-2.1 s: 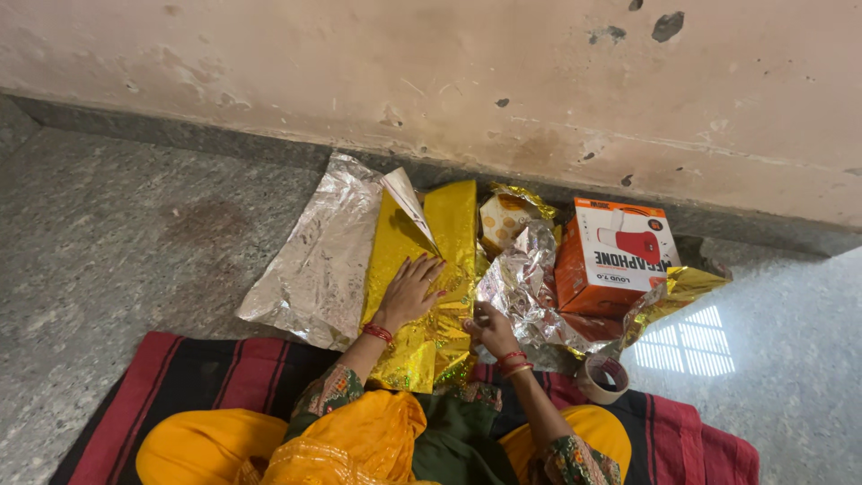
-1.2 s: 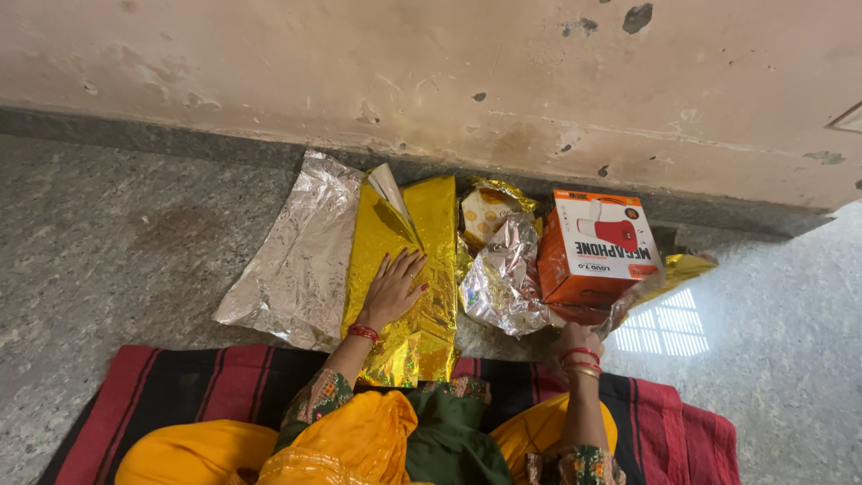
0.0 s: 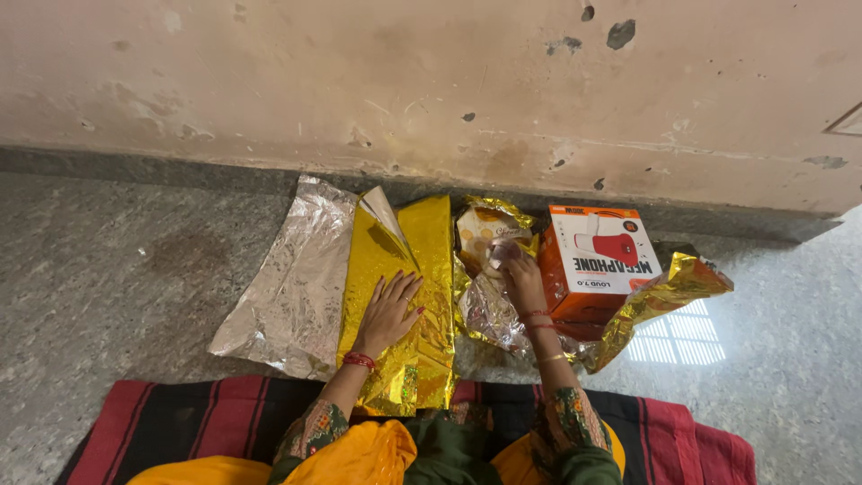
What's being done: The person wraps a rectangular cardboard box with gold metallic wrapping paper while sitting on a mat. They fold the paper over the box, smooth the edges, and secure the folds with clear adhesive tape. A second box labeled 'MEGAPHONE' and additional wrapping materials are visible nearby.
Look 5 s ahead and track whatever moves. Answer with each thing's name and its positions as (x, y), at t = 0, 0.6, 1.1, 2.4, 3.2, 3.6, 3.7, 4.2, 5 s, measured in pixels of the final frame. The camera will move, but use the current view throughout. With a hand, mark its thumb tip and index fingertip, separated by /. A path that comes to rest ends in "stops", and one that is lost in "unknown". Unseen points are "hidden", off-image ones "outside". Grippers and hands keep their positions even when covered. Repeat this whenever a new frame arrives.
roll of clear adhesive tape: (505, 252) (494, 278) (493, 293) (477, 357) stops
right hand: (505, 270)/(503, 264) (507, 284)/(505, 275) (510, 286)/(506, 271) (490, 314)/(480, 298) (435, 297)/(439, 273) (417, 294)/(427, 270) (418, 294)/(428, 270) (416, 296)/(428, 268) (431, 290)/(448, 270)

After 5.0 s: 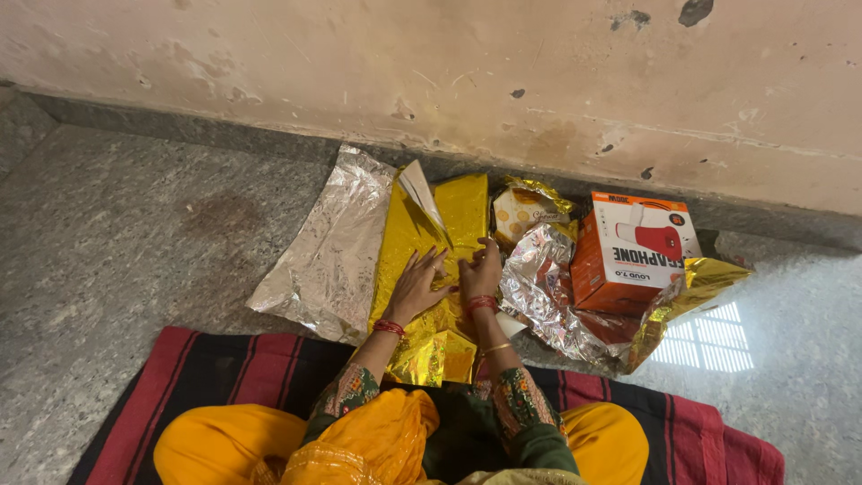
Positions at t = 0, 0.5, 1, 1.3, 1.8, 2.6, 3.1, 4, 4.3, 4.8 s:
box wrapped in gold paper: (430, 275) (430, 275) (430, 275) (430, 275) (430, 275) (433, 277) (423, 276) (424, 270) (422, 273) (413, 270)
left hand: (450, 286)/(446, 247) (451, 287)/(438, 243) (449, 286)/(440, 251) (450, 288)/(439, 253) (452, 286)/(441, 250) (394, 274)/(377, 260) (401, 262)/(372, 254) (378, 246)/(369, 225) (401, 245)/(393, 227) (440, 275)/(432, 244)
right hand: (462, 260)/(480, 242) (475, 267)/(475, 252) (449, 292)/(441, 276) (452, 286)/(441, 273) (478, 279)/(469, 266) (469, 303)/(491, 279) (450, 310)/(469, 284) (395, 366)/(431, 317) (386, 379)/(405, 332) (413, 351)/(412, 324)

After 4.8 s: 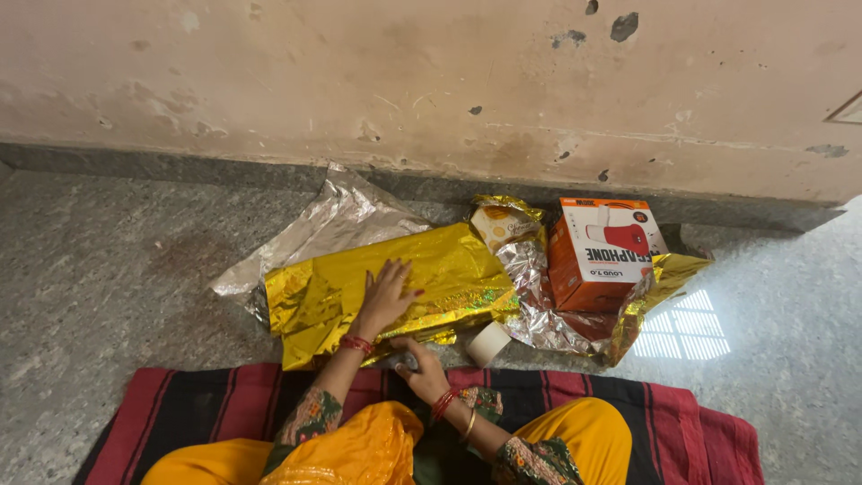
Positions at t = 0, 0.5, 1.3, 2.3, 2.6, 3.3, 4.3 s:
box wrapped in gold paper: (392, 288) (390, 280) (376, 270) (370, 271) (370, 271) (370, 271) (359, 272)
left hand: (419, 291)/(409, 261) (419, 319)/(423, 286) (455, 307)/(449, 273) (472, 313)/(465, 271) (458, 320)/(458, 269) (463, 320)/(460, 269) (449, 338)/(440, 283)
right hand: (397, 369)/(394, 341) (428, 340)/(418, 329) (483, 291)/(489, 269) (487, 288)/(490, 259) (462, 297)/(463, 269) (463, 298)/(474, 276) (444, 306)/(447, 299)

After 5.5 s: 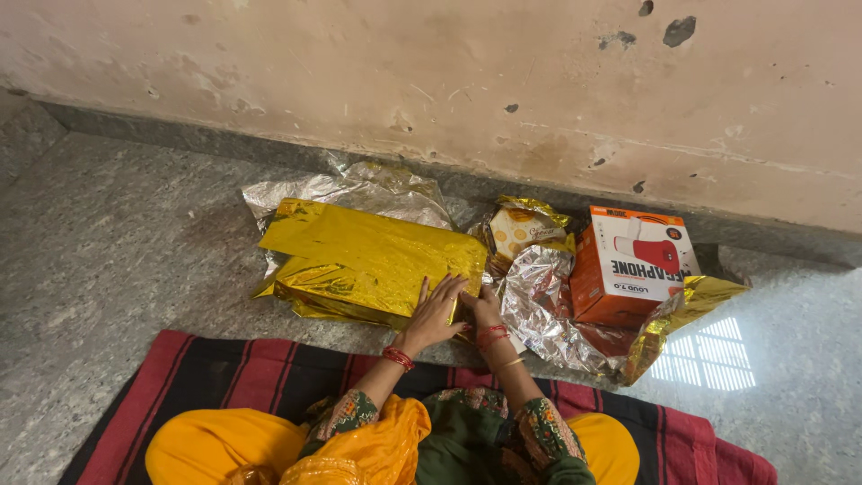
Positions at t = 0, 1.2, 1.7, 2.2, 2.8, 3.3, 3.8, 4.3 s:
left hand: (465, 326)/(465, 280) (458, 333)/(467, 283) (462, 335)/(466, 283) (464, 335)/(466, 281) (466, 337)/(462, 292) (397, 283)/(385, 263) (296, 288)/(278, 286) (287, 271)/(259, 272)
right hand: (463, 292)/(465, 280) (466, 287)/(463, 285) (465, 286)/(463, 282) (463, 286)/(462, 279) (466, 282)/(464, 284) (457, 285)/(455, 281) (480, 273)/(478, 268) (471, 281)/(482, 267)

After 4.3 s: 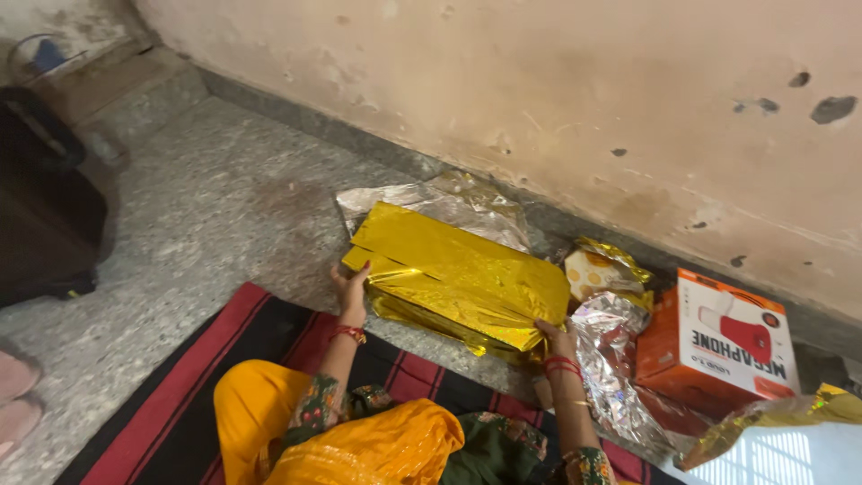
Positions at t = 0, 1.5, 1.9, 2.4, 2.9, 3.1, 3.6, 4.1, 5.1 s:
left hand: (366, 262)/(341, 256) (403, 264)/(390, 238) (422, 273)/(400, 246) (402, 282)/(381, 258) (447, 296)/(445, 267) (462, 309)/(466, 278) (489, 325)/(492, 288) (538, 302)/(548, 275) (549, 302)/(549, 271)
right hand: (538, 318)/(552, 307) (542, 322)/(544, 314) (545, 318)/(544, 317) (543, 318)/(543, 319) (542, 318)/(540, 320) (544, 319)/(543, 318) (543, 318)/(542, 315) (553, 325)/(572, 318) (561, 304)/(569, 281)

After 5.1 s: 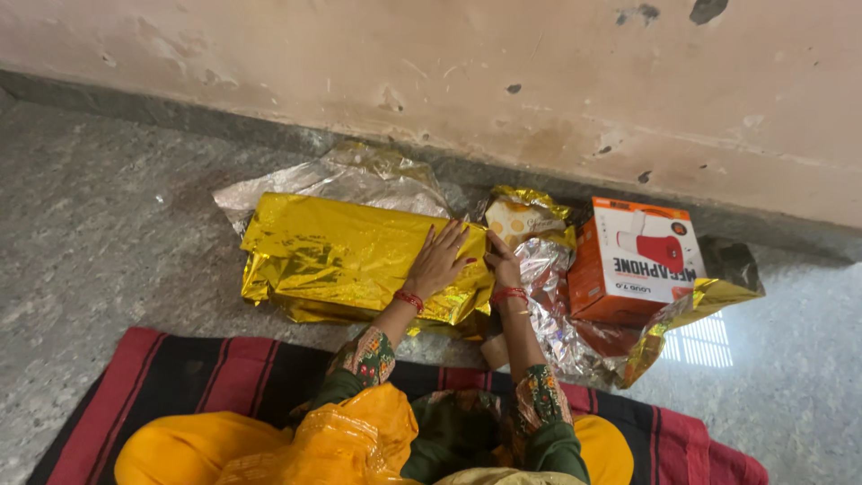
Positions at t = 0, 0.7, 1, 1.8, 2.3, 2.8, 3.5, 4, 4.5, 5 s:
left hand: (471, 260)/(466, 227) (460, 277)/(452, 239) (453, 275)/(451, 241) (403, 293)/(384, 259) (385, 288)/(370, 256) (441, 287)/(438, 251) (454, 292)/(454, 260) (450, 295)/(465, 265) (451, 293)/(467, 262) (442, 331)/(445, 290)
right hand: (485, 256)/(489, 230) (475, 275)/(474, 268) (467, 284)/(466, 274) (468, 281)/(470, 276) (465, 281)/(467, 276) (465, 282)/(462, 275) (476, 273)/(474, 272) (482, 235)/(476, 213) (485, 225)/(480, 220) (504, 236)/(501, 221)

